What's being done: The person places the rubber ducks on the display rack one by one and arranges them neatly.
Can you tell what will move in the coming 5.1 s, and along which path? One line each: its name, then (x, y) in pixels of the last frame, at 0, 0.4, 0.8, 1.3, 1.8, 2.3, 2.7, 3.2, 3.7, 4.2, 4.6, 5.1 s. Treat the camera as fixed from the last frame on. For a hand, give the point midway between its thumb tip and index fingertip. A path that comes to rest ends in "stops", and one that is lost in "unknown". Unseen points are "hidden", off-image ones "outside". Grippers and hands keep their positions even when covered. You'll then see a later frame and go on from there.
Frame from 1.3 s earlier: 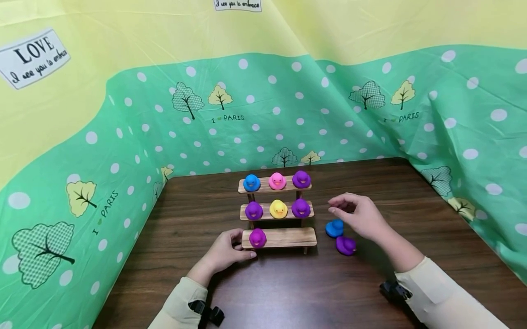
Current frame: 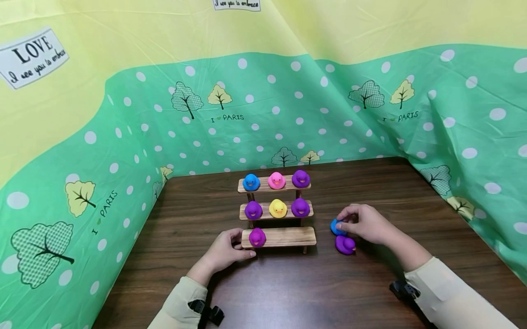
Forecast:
blue rubber duck: (338, 228) (339, 228) (339, 228) (339, 228) (339, 224) (333, 223) (322, 230) (308, 235) (294, 237) (285, 238) (279, 238) (277, 238)
right hand: (346, 225) (346, 227) (348, 228) (348, 227) (347, 222) (341, 222) (331, 230) (317, 236) (303, 237) (292, 238) (287, 238) (284, 239)

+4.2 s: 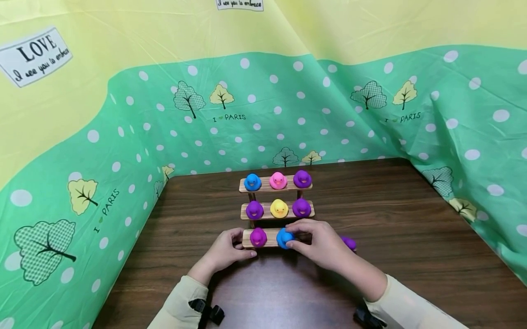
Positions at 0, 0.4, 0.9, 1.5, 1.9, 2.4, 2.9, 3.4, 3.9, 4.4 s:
right hand: (293, 239) (288, 238) (285, 239) (286, 238) (287, 238) (300, 239) (326, 234) (349, 234) (356, 245) (358, 247)

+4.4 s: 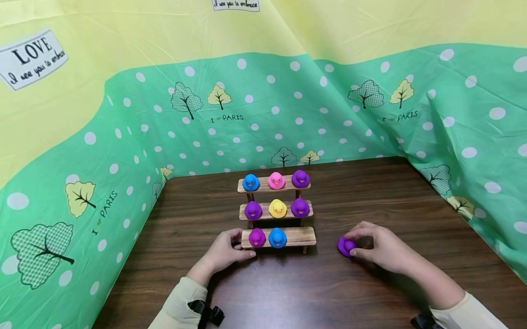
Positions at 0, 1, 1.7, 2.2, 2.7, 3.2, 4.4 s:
purple rubber duck: (347, 246) (347, 246) (342, 244) (336, 240) (325, 235) (316, 233) (301, 237)
right hand: (356, 246) (354, 247) (350, 243) (343, 240) (334, 235) (325, 233) (310, 238)

